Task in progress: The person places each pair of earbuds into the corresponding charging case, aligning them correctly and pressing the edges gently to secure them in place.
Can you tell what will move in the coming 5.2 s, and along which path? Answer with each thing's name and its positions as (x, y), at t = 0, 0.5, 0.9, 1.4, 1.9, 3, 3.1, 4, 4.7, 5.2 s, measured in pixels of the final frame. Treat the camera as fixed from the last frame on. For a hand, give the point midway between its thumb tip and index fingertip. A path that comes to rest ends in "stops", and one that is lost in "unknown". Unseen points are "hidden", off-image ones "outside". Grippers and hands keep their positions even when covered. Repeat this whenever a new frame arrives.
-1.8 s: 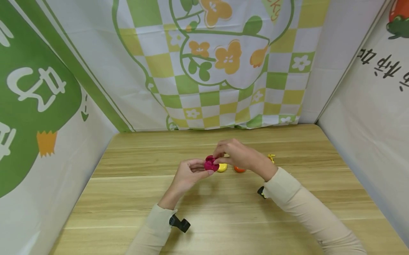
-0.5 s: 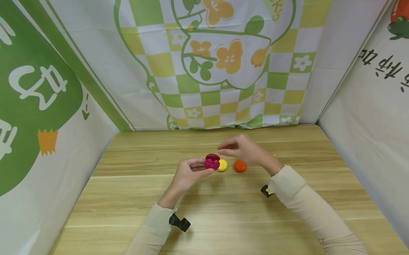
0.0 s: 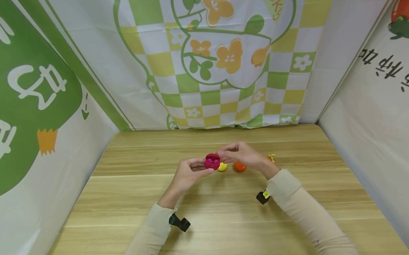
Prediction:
magenta earbud charging case: (212, 162) (212, 162) (211, 163) (211, 163) (210, 162) (193, 167) (193, 169) (194, 175) stops
left hand: (206, 166) (206, 166) (206, 166) (206, 166) (205, 165) (187, 170) (187, 172) (185, 178) (204, 162) (214, 165)
right hand: (212, 153) (211, 155) (209, 156) (209, 157) (208, 158) (191, 162) (191, 164) (192, 169) (221, 154) (224, 161)

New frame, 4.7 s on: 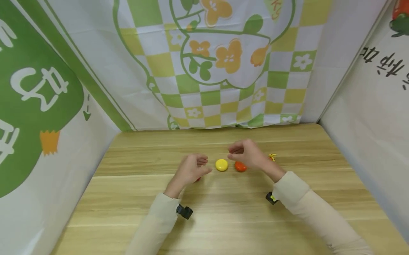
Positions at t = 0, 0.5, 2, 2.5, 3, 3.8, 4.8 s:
yellow earbud charging case: (221, 165) (223, 165) (224, 175) (230, 180) (233, 183) stops
left hand: (204, 162) (215, 165) (221, 174) (224, 180) (226, 185) stops
right hand: (221, 154) (224, 161) (222, 174) (227, 177) (229, 179) stops

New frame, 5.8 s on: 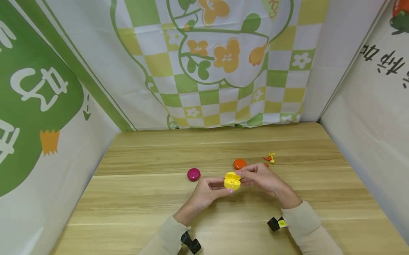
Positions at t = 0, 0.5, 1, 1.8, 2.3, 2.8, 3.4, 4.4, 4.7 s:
yellow earbud: (272, 154) (272, 154) (272, 154) (272, 154) (270, 155) (269, 155) (269, 155) (261, 152) (256, 154)
right hand: (230, 173) (250, 159) (268, 152) (263, 152) (263, 154) (262, 155) (262, 155) (254, 152) (250, 154)

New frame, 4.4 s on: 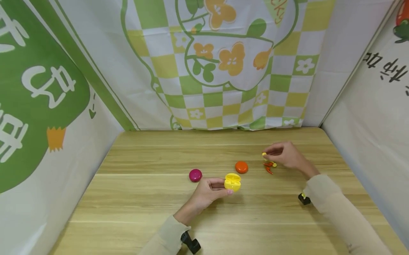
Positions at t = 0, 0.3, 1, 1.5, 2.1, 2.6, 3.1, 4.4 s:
yellow earbud: (264, 154) (258, 157) (251, 164) (243, 170) (238, 172) (236, 172) (234, 173) (231, 176)
right hand: (256, 155) (252, 156) (246, 163) (237, 170) (232, 172) (230, 172) (228, 173) (225, 176)

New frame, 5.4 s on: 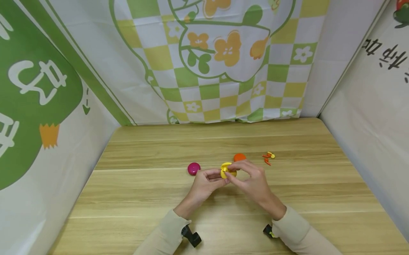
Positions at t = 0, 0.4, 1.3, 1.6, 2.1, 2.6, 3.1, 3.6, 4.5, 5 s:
right hand: (221, 171) (220, 169) (235, 159) (250, 153) (267, 152) (268, 153) (266, 156) (264, 156) (264, 155) (265, 153)

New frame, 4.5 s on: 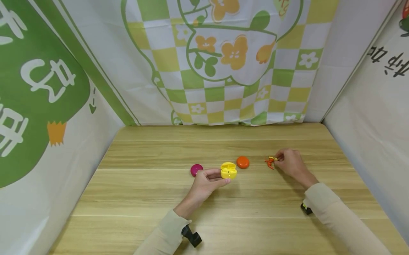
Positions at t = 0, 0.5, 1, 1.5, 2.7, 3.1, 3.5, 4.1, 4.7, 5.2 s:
yellow earbud: (274, 159) (274, 155) (267, 154) (258, 157) (239, 166) (236, 167) (234, 169) stops
right hand: (267, 159) (269, 156) (263, 156) (254, 158) (234, 165) (234, 167) (232, 170) (229, 170) (229, 159) (228, 161)

